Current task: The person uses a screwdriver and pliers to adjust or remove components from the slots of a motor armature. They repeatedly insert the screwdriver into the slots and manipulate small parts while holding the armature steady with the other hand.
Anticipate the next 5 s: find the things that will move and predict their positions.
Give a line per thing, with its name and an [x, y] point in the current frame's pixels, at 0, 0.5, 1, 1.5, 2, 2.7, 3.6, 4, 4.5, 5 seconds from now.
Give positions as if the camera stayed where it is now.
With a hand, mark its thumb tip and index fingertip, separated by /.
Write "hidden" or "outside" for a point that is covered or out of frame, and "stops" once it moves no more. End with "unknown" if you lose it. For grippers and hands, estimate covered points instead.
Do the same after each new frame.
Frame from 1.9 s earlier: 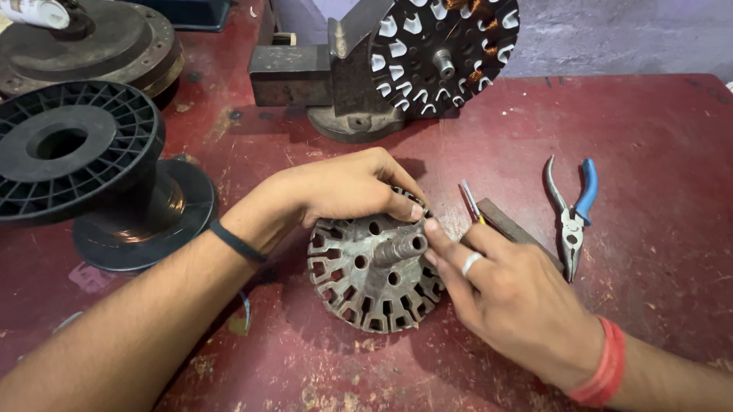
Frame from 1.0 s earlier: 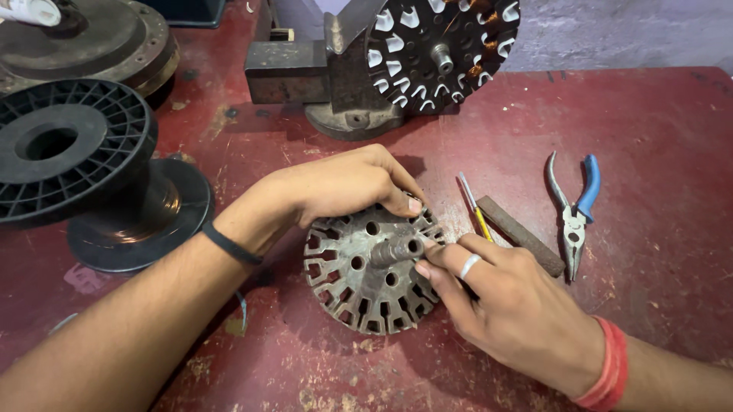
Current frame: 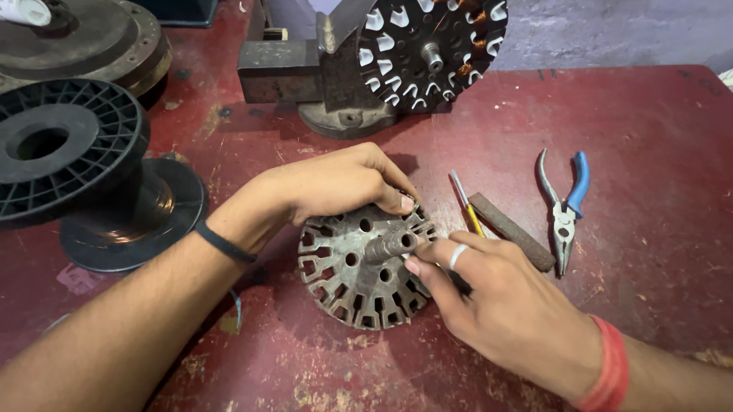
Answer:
flat dark metal scraper blade: [426, 261] [444, 269] [448, 271] [443, 264] [443, 267] [447, 272] [446, 269] [444, 261] [451, 266] [449, 268]

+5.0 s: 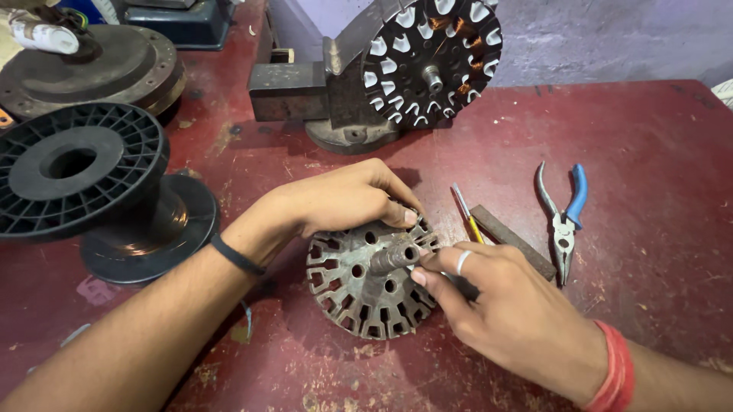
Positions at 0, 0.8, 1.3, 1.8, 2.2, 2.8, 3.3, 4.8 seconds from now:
flat dark metal scraper blade: [450, 279] [445, 268] [488, 196] [487, 194] [487, 222] [442, 277] [453, 286] [428, 277]
left hand: [408, 223]/[425, 224] [409, 223]/[424, 224] [406, 188]/[425, 223] [400, 185]/[422, 222] [412, 228]/[434, 223] [411, 227]/[435, 225] [413, 230]/[433, 227] [413, 234]/[433, 229]
right hand: [419, 275]/[418, 266] [418, 270]/[411, 254] [493, 213]/[498, 190] [492, 210]/[501, 184] [475, 224]/[492, 197] [440, 288]/[422, 248] [440, 298]/[414, 267] [444, 303]/[426, 274]

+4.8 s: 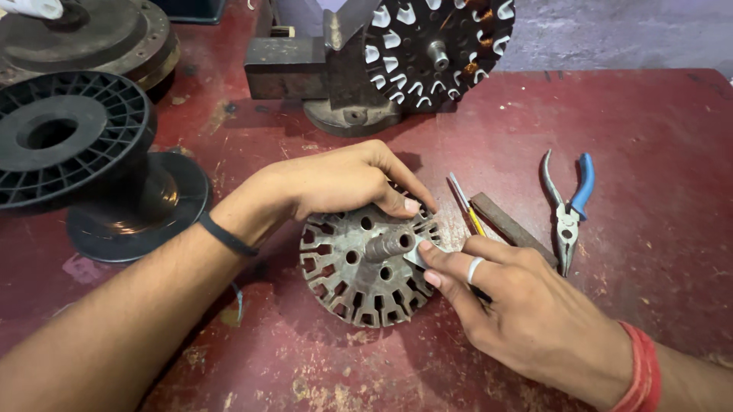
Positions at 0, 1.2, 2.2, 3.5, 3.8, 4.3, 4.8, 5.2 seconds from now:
flat dark metal scraper blade: [429, 261] [449, 275] [410, 232] [415, 249] [418, 251] [414, 226] [445, 252] [431, 248]
right hand: [446, 288]/[427, 258] [432, 280]/[419, 251] [436, 275]/[421, 241] [432, 278]/[418, 247] [435, 282]/[415, 240] [425, 268]/[417, 230] [426, 258]/[415, 231] [446, 265]/[428, 244]

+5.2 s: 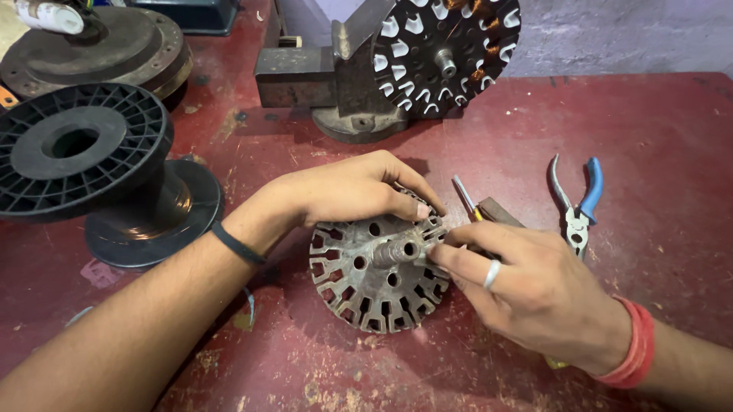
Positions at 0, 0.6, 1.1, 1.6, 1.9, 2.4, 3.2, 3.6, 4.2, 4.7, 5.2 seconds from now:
flat dark metal scraper blade: [441, 255] [449, 269] [425, 278] [422, 271] [422, 271] [424, 270] [420, 275] [415, 271] [412, 267] [416, 276] [411, 269]
yellow screwdriver: [478, 215] [478, 215] [478, 215] [478, 215] [478, 215] [478, 215] [459, 212] [466, 214] stops
right hand: [456, 272]/[438, 252] [437, 298]/[419, 263] [428, 297]/[411, 268] [437, 289]/[424, 262] [438, 290]/[422, 260] [441, 285]/[426, 259] [434, 297]/[418, 267] [432, 291]/[420, 267] [431, 293]/[425, 267] [422, 300]/[412, 272] [427, 293]/[419, 269]

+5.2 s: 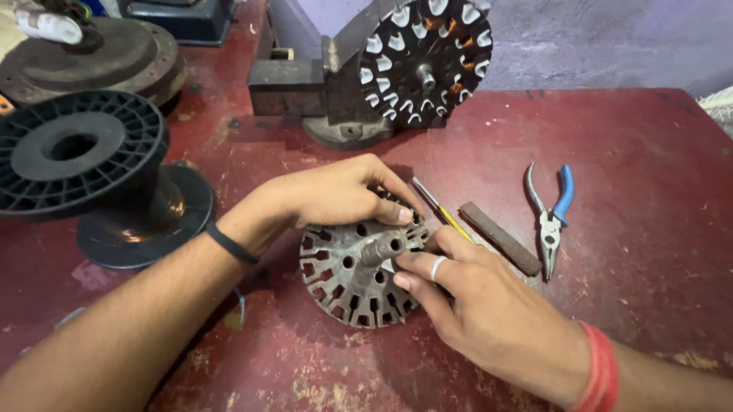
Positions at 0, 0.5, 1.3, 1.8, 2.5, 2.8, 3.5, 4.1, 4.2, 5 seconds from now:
flat dark metal scraper blade: [393, 267] [413, 276] [425, 279] [437, 266] [431, 240] [423, 239] [427, 232] [427, 231] [427, 243] [436, 251]
left hand: [408, 221]/[429, 220] [408, 221]/[429, 217] [407, 222]/[426, 218] [408, 222]/[428, 219] [398, 213]/[424, 220] [405, 211]/[420, 220] [406, 211]/[423, 214] [393, 207]/[416, 218] stops
right hand: [408, 288]/[400, 267] [421, 298]/[409, 267] [414, 291]/[403, 262] [417, 284]/[403, 258] [415, 254]/[405, 226] [416, 245]/[400, 218] [421, 238]/[404, 212] [409, 242]/[403, 219] [411, 242]/[404, 218] [423, 248]/[405, 229]

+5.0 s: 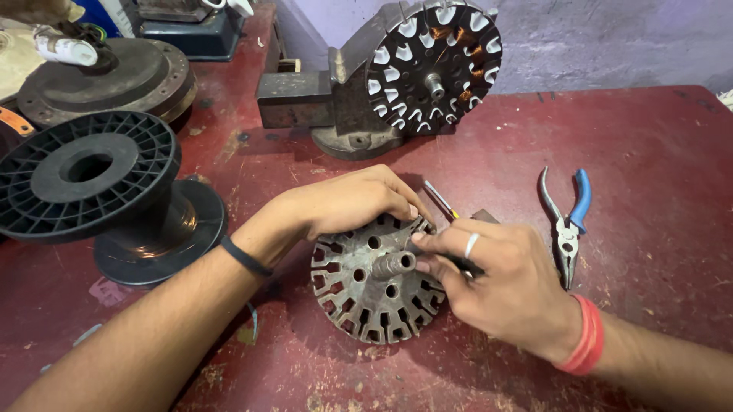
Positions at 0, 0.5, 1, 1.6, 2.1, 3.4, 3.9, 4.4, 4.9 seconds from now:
flat dark metal scraper blade: [449, 259] [451, 261] [451, 262] [446, 265] [427, 282] [408, 282] [413, 276] [418, 270] [418, 272]
left hand: [406, 218]/[427, 226] [407, 215]/[428, 225] [407, 216]/[429, 225] [406, 213]/[433, 225] [411, 222]/[427, 226] [423, 231]/[437, 228] [418, 229]/[430, 227] stops
right hand: [436, 256]/[416, 238] [437, 257]/[418, 239] [429, 258]/[416, 237] [426, 276]/[419, 255] [439, 301]/[414, 266] [426, 306]/[414, 276] [431, 299]/[420, 272] [422, 286]/[415, 259] [422, 289]/[411, 259]

